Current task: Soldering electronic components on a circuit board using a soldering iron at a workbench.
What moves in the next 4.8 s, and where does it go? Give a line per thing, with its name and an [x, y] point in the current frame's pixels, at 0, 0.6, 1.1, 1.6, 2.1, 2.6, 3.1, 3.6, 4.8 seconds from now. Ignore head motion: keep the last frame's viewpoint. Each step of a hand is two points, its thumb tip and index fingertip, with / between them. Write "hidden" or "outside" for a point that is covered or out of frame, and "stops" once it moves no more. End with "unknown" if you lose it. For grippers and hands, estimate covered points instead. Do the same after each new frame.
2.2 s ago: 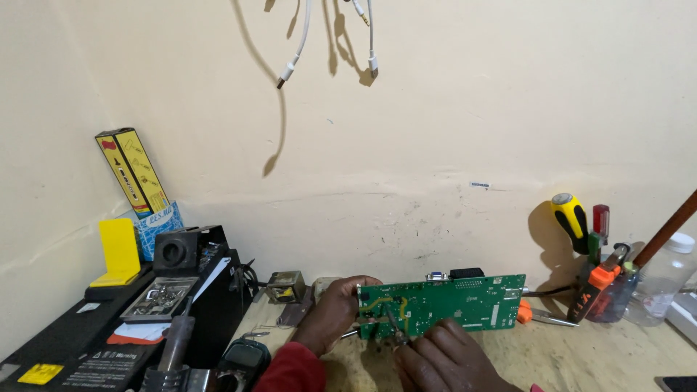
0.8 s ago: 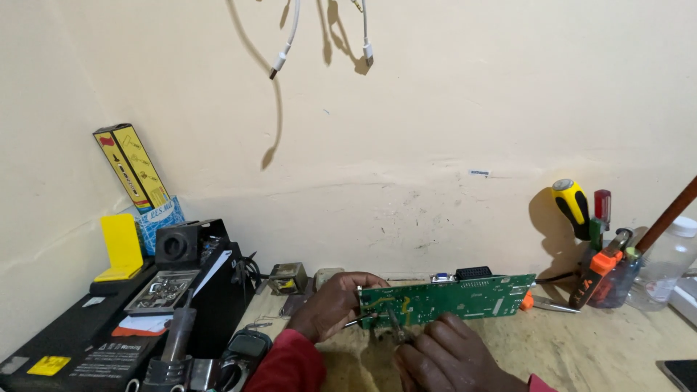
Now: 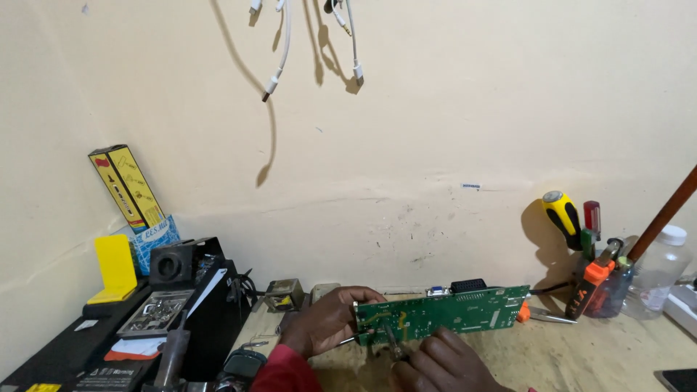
left hand: [379, 304]/[385, 304] [369, 301]/[391, 306] [376, 299]/[393, 307] [381, 305]/[390, 310] [385, 306]/[390, 311] [382, 303]/[389, 310] [384, 295]/[384, 313] [378, 291]/[388, 308] [356, 312]/[384, 298]
right hand: [391, 368]/[393, 364] [390, 365]/[393, 364] [387, 366]/[394, 368] [382, 368]/[391, 369] [388, 366]/[392, 368] [390, 366]/[393, 361] [389, 363]/[393, 358] [388, 354]/[395, 354] [388, 362]/[396, 351]

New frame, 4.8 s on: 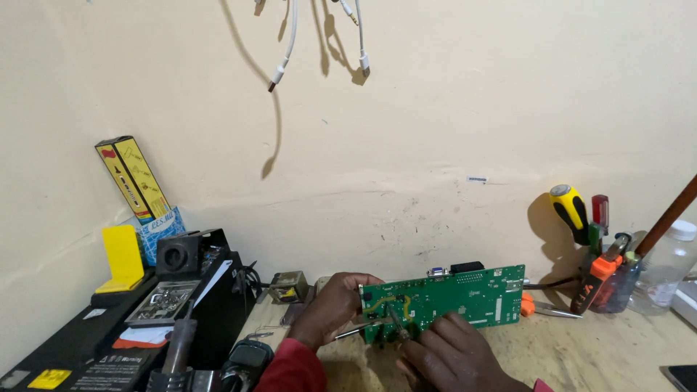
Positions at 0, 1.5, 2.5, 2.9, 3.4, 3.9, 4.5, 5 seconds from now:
soldering iron: [404, 336] [410, 358] [408, 360] [410, 351] [411, 350] [409, 351] [411, 356] [412, 357]
left hand: [361, 305]/[389, 292] [386, 294]/[391, 305] [364, 302]/[360, 287] [365, 297]/[368, 312] [367, 298]/[364, 302] [369, 294]/[389, 302] [366, 284]/[382, 298] [363, 287]/[383, 296]
right hand: [394, 355]/[402, 345] [398, 365]/[411, 376] [400, 370]/[404, 369] [396, 366]/[403, 363] [396, 365]/[403, 365] [401, 367]/[404, 364] [401, 366]/[418, 377] [402, 363]/[424, 381]

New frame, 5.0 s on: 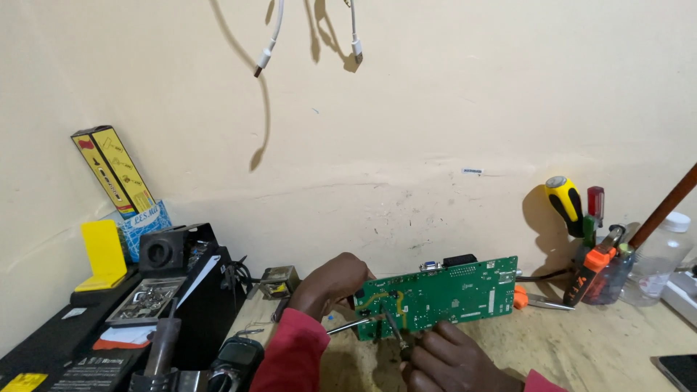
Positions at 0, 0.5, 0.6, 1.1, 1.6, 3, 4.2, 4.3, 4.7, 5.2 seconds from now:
left hand: [356, 279]/[376, 288] [353, 279]/[370, 289] [353, 279]/[366, 292] [358, 275]/[371, 287] [355, 283]/[369, 299] [359, 284]/[381, 300] [353, 291]/[374, 305] [349, 286]/[354, 295] [365, 288]/[377, 309] [367, 278]/[379, 292]
right hand: [395, 356]/[417, 373] [395, 354]/[416, 372] [396, 354]/[416, 372] [393, 355]/[417, 371] [393, 356]/[419, 373] [394, 361]/[416, 376] [398, 370]/[411, 372] [395, 366]/[409, 370] stops

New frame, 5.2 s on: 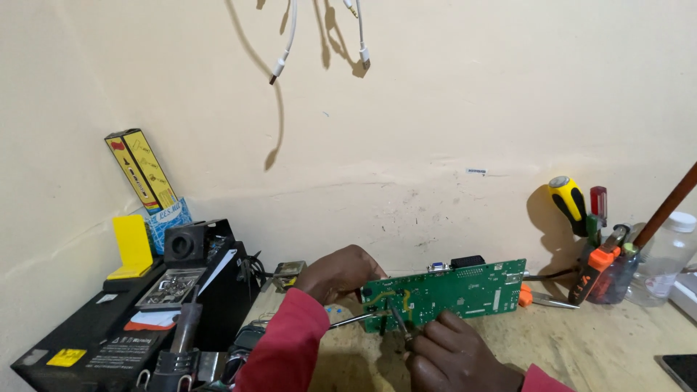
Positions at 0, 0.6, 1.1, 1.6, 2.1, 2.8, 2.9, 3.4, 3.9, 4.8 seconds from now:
left hand: [375, 274]/[387, 288] [369, 276]/[387, 288] [371, 285]/[389, 298] [370, 289]/[389, 303] [368, 284]/[377, 300] [367, 284]/[368, 292] [367, 282]/[375, 296] [367, 281]/[376, 298] [366, 286]/[371, 295] [370, 285]/[375, 293]

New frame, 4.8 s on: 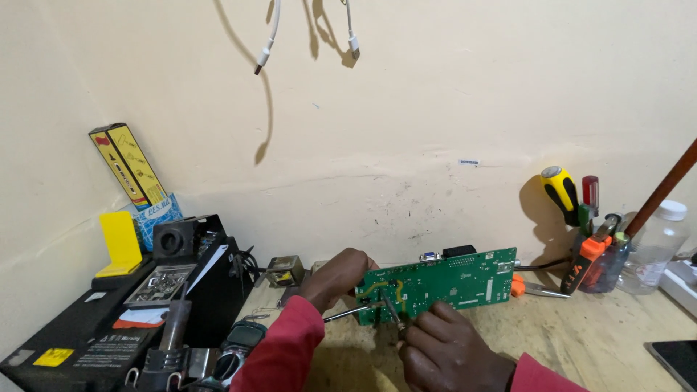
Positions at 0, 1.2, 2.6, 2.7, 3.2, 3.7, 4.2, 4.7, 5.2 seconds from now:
green circuit board: [436, 284] [435, 284] [435, 285] [437, 285] [437, 285] [437, 285] [439, 287] [436, 284] [422, 295]
soldering iron: [401, 328] [402, 327] [401, 329] [402, 329] [402, 330] [403, 331] [403, 331] [409, 322] [439, 251]
left hand: [364, 278]/[369, 285] [362, 276]/[382, 289] [360, 283]/[361, 284] [365, 283]/[374, 296] [360, 278]/[374, 293] [367, 273]/[385, 291] [366, 275]/[385, 291] [367, 270]/[382, 285] [389, 269]/[390, 276]
right hand: [393, 343]/[413, 357] [396, 347]/[408, 351] [392, 342]/[417, 360] [391, 343]/[416, 360] [393, 347]/[412, 357] [393, 350]/[406, 354] [392, 343]/[418, 362] [404, 342]/[407, 343] [418, 279]/[423, 254]

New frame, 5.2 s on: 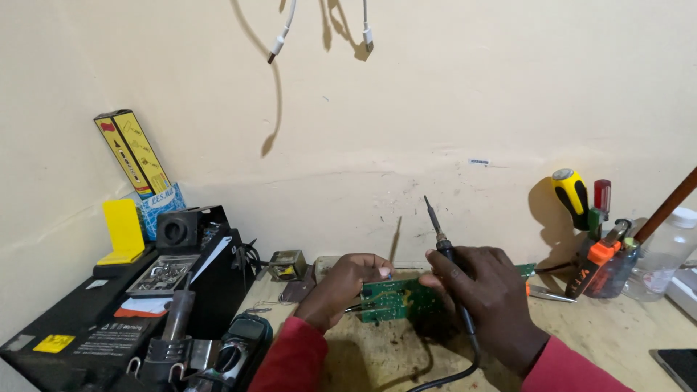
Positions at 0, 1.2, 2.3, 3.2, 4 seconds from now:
green circuit board: [427, 295] [442, 318] [438, 288] [411, 282] [411, 279]
soldering iron: [446, 252] [431, 280] [469, 239] [462, 249] [457, 249]
left hand: [394, 268]/[394, 275] [317, 279]/[331, 285] [374, 270]/[371, 283] [345, 251]/[350, 239] [343, 254]/[348, 236]
right hand: [424, 279]/[430, 254] [414, 305]/[416, 289] [448, 254]/[451, 249] [450, 282]/[444, 253] [434, 276]/[437, 255]

